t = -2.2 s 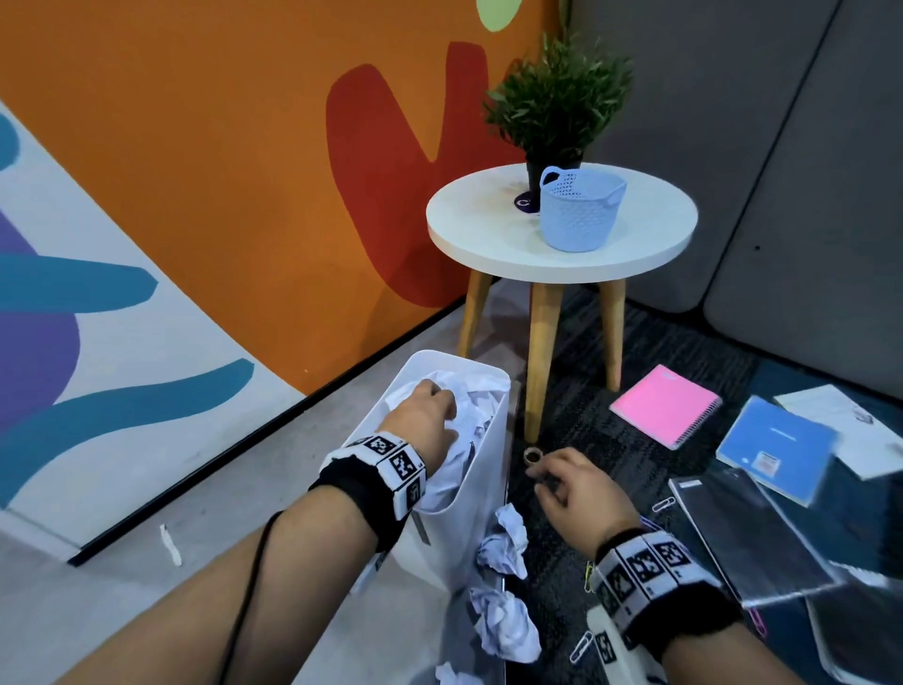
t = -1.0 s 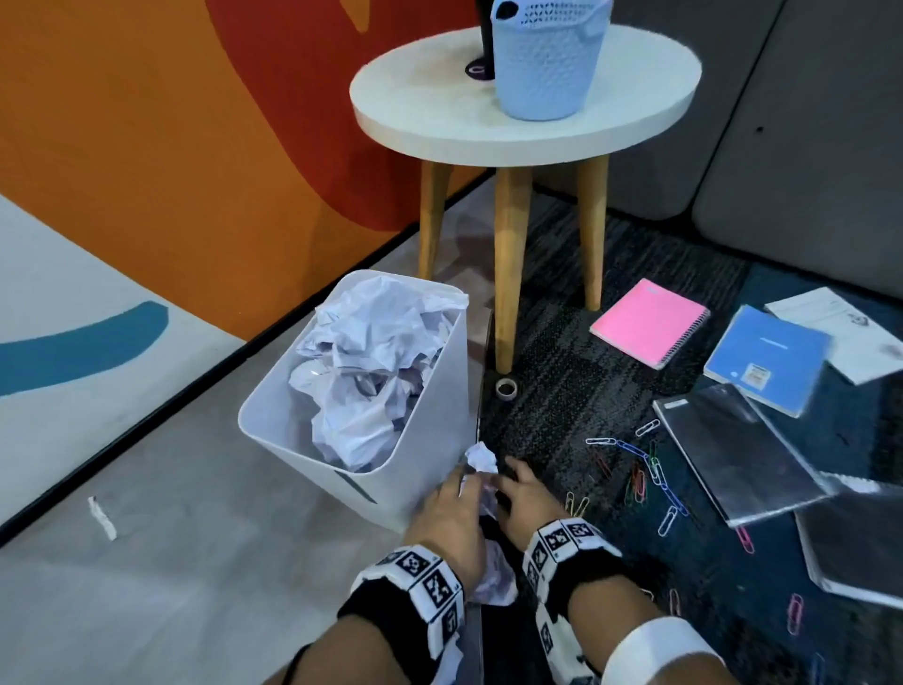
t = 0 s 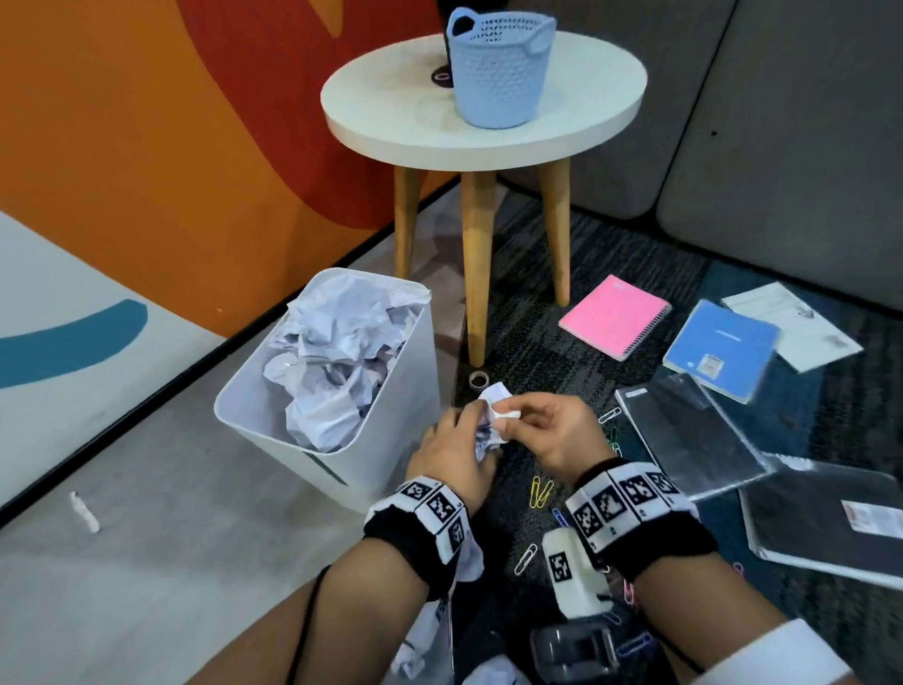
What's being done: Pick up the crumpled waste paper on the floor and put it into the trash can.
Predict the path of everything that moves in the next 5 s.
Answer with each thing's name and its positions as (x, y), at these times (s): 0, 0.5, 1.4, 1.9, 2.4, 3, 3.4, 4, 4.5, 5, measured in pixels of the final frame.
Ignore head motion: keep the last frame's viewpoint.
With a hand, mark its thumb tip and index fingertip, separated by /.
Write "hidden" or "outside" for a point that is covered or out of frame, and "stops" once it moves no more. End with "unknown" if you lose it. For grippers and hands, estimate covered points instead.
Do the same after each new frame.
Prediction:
crumpled white paper ball: (492, 419) (480, 306) (282, 384) (325, 403) (342, 404) hidden hidden hidden hidden hidden
crumpled white paper ball: (470, 558) (470, 558) (470, 558) (470, 558) (470, 558) (470, 558) (437, 548) (467, 542) (511, 508) (473, 328)
small crumpled white paper ball: (413, 653) (413, 653) (413, 653) (413, 653) (413, 653) (413, 653) (413, 653) (421, 621) (445, 591) (467, 440)
left hand: (494, 448)/(484, 397) (480, 331)/(469, 295) (275, 394)/(279, 339) (303, 402)/(286, 416) (328, 366)/(309, 342) (448, 494)/(456, 453) (426, 567)/(415, 514) (428, 628)/(412, 570) (444, 615)/(437, 564) (488, 455)/(457, 393)
right hand: (497, 425)/(492, 411) (478, 315)/(472, 263) (313, 400)/(312, 395) (345, 413)/(343, 417) (362, 404)/(358, 391) (466, 488)/(456, 462) (445, 576)/(420, 523) (469, 553)/(468, 523) (512, 519)/(512, 489) (469, 343)/(482, 312)

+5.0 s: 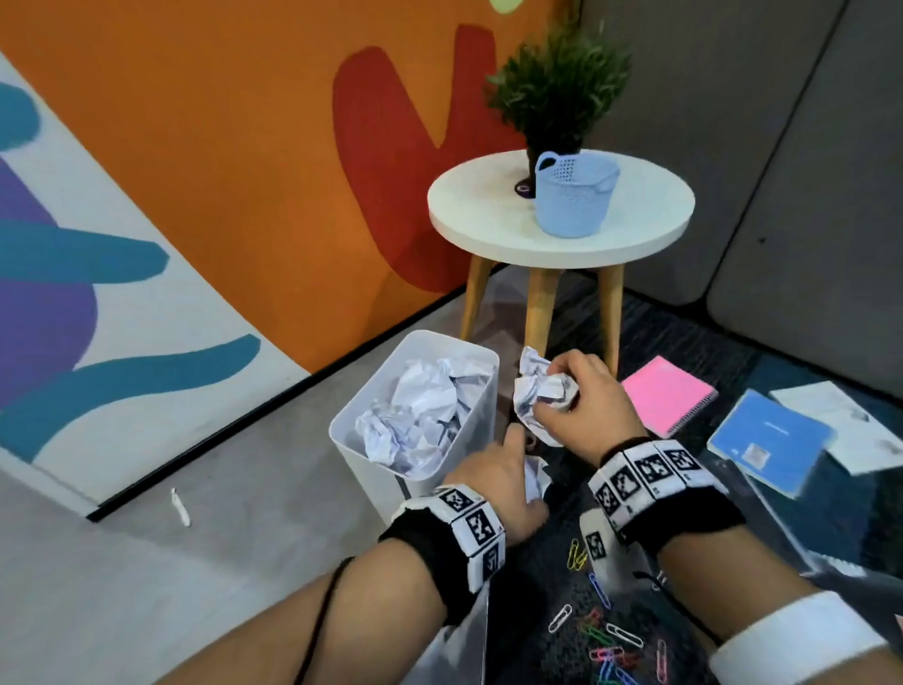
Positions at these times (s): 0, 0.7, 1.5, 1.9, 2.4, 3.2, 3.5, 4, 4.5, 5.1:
crumpled white paper ball: (540, 394) (443, 354) (440, 399) (449, 389) hidden hidden hidden hidden hidden hidden
small crumpled white paper ball: (535, 479) (401, 385) (416, 432) hidden hidden hidden hidden hidden hidden hidden
crumpled white paper wad: outside outside outside outside outside outside outside outside outside (605, 410)
left hand: (544, 498)/(521, 444) (401, 395)/(397, 373) (409, 418)/(413, 421) (416, 402)/(407, 385) (541, 429)/(531, 395) outside/(633, 671) outside outside outside/(738, 630) (594, 429)/(598, 360)
right hand: (536, 405)/(548, 382) (441, 365)/(450, 351) (447, 388)/(456, 387) (453, 386)/(457, 371) (539, 428)/(541, 401) outside outside outside (717, 684)/(752, 682) (645, 479)/(673, 433)

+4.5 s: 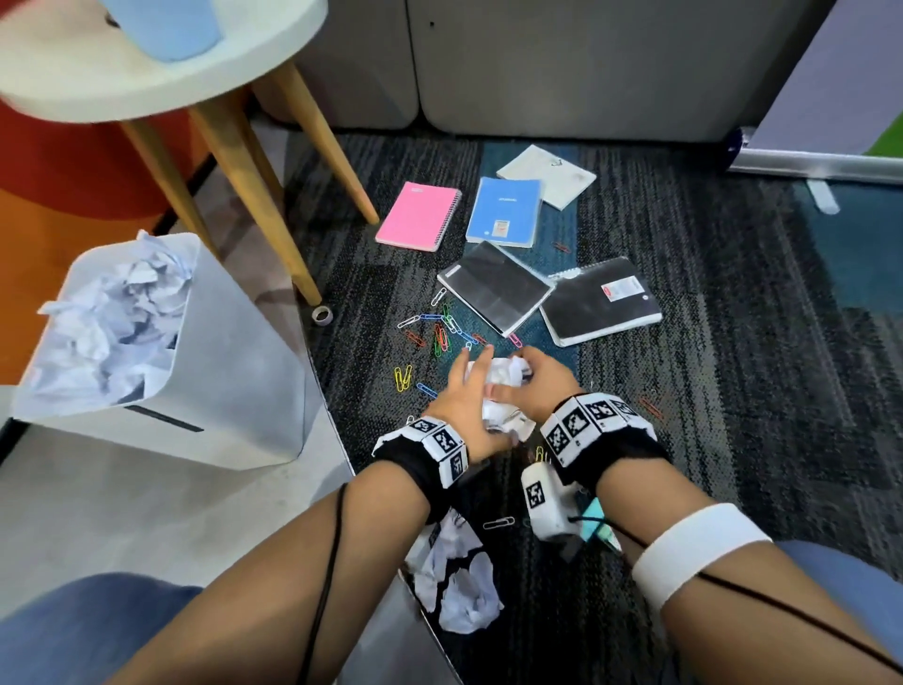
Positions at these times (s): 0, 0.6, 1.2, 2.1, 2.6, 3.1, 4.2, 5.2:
crumpled white paper wad: (505, 395) (295, 226) (133, 315) hidden hidden hidden hidden hidden
crumpled white paper ball: (470, 596) (470, 596) (470, 596) (470, 596) (470, 596) (464, 598) (385, 327) (25, 331)
left hand: (516, 442)/(488, 346) (284, 246)/(250, 173) (91, 345)/(97, 323) (215, 239)/(160, 201) (409, 430)/(395, 402) (436, 490)/(419, 470) (417, 361)/(387, 314) (83, 335)/(80, 354)
right hand: (486, 389)/(509, 373) (351, 268)/(359, 215) (287, 305)/(283, 273) (396, 350)/(395, 340) (453, 441)/(450, 431) (468, 570)/(468, 542) (401, 297)/(385, 298) (290, 283)/(272, 261)

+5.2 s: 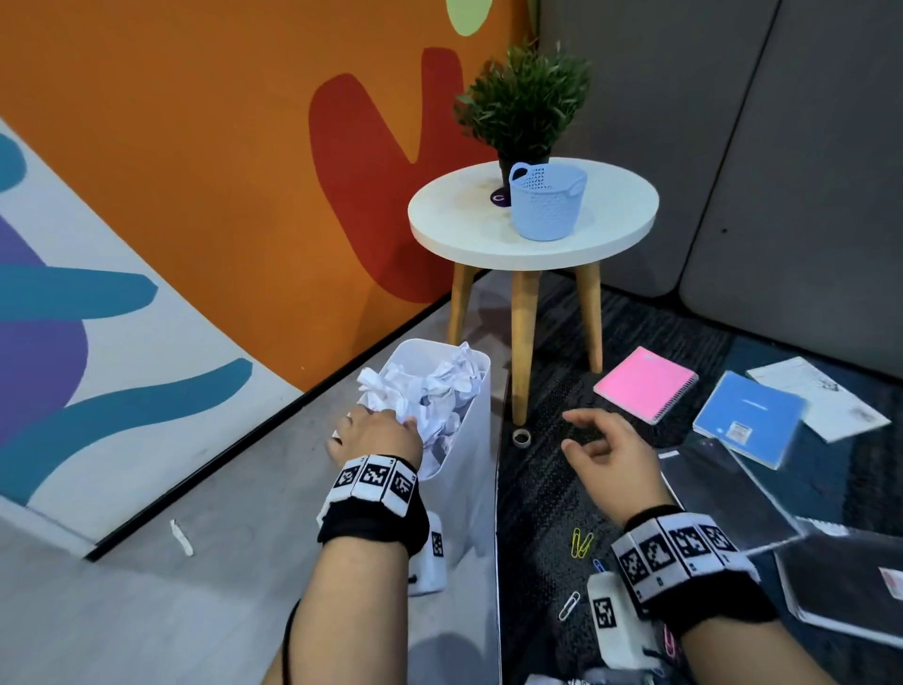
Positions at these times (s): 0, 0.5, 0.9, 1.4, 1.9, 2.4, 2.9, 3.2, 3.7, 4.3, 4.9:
crumpled paper with black writing: outside outside outside outside outside (633, 654) (596, 437) (496, 333) (417, 368) (420, 397) (448, 384)
crumpled white paper ball: (388, 403) (405, 421) (428, 404) hidden hidden hidden hidden hidden hidden hidden hidden
left hand: (404, 411)/(388, 418) (439, 444)/(429, 463) (448, 413)/(425, 417) (586, 557)/(581, 553) (581, 665)/(572, 635) (630, 638)/(593, 587) (576, 456)/(553, 406) (479, 361)/(476, 310) (413, 392)/(413, 387) (403, 436)/(413, 419) (421, 412)/(398, 388)
right hand: (566, 441)/(561, 417) (570, 489)/(563, 475) (594, 508)/(588, 500) (614, 626)/(605, 615) outside (628, 622)/(634, 618) (606, 435)/(616, 436) (520, 355)/(534, 354) (431, 381)/(429, 366) (437, 414)/(440, 402) (462, 418)/(464, 372)

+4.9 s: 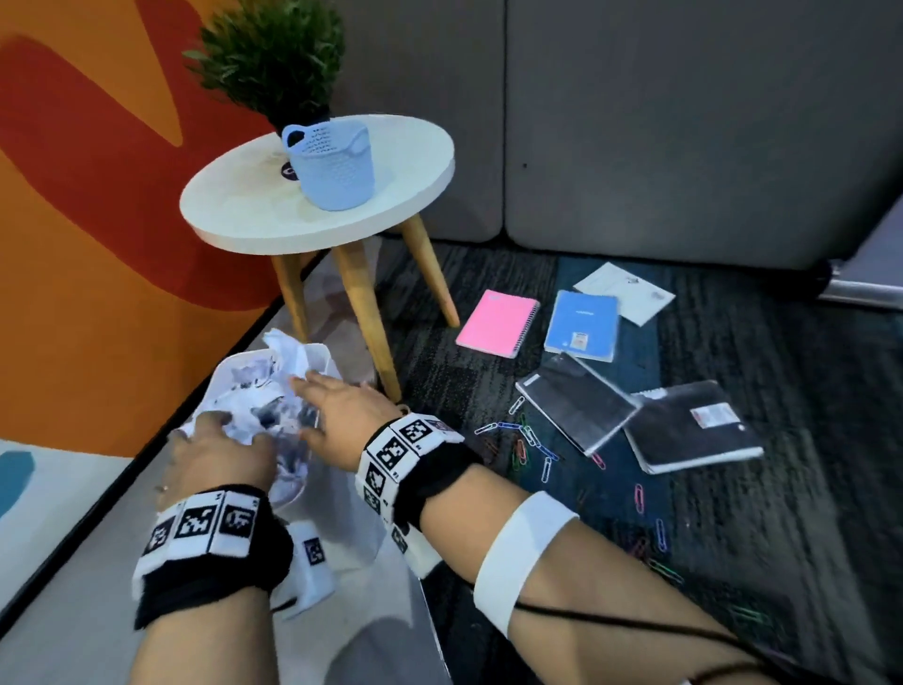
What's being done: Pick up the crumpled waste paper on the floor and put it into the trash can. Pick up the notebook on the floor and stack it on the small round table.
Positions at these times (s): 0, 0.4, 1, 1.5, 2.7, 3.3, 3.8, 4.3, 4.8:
black spiral notebook with white label: (689, 427) (689, 427) (689, 427) (683, 428) (681, 448) (614, 364) (551, 366) (543, 339) (537, 297)
black notebook in clear plastic wrap: (577, 403) (577, 403) (577, 403) (577, 403) (600, 377) (644, 373) (644, 373) hidden hidden
left hand: (257, 439)/(222, 421) (342, 378)/(305, 340) (587, 431)/(567, 393) (603, 426)/(581, 392) (610, 405)/(607, 404) (590, 286)/(611, 335) (559, 332)/(550, 327) (544, 228)/(534, 216) (500, 72)/(484, 77)
right hand: (302, 430)/(292, 378) (427, 410)/(421, 387) (652, 442)/(641, 420) (673, 457)/(682, 426) (679, 453)/(675, 440) (704, 389)/(681, 361) (646, 370)/(613, 342) (655, 241)/(617, 215) (597, 63)/(601, 70)

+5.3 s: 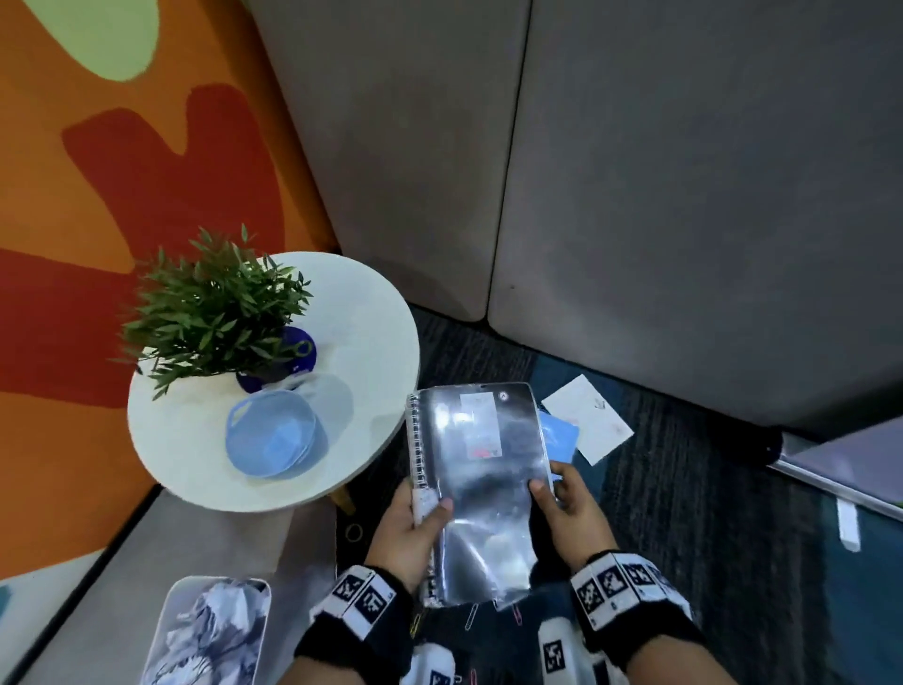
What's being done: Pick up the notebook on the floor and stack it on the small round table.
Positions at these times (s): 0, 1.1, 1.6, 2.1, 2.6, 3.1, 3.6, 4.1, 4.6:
black spiral notebook with white label: (480, 491) (461, 513) (482, 500) (500, 483) hidden hidden hidden hidden hidden
black notebook in clear plastic wrap: hidden (515, 549) (537, 455) (536, 429) (502, 430) (423, 474) (417, 405) (409, 369) (374, 357)
left hand: (450, 498)/(446, 472) (444, 533)/(440, 522) (465, 518)/(462, 508) (508, 466)/(516, 453) (479, 478)/(466, 454) (410, 497)/(400, 486) (379, 408)/(380, 406) (386, 423)/(364, 409) (381, 402)/(321, 394)
right hand: (531, 483)/(534, 471) (523, 567)/(537, 555) (554, 498)/(560, 493) (533, 507)/(521, 475) (498, 532)/(480, 484) (459, 429)/(472, 383) (450, 384)/(452, 385) (443, 369)/(442, 344) (408, 362)/(425, 335)

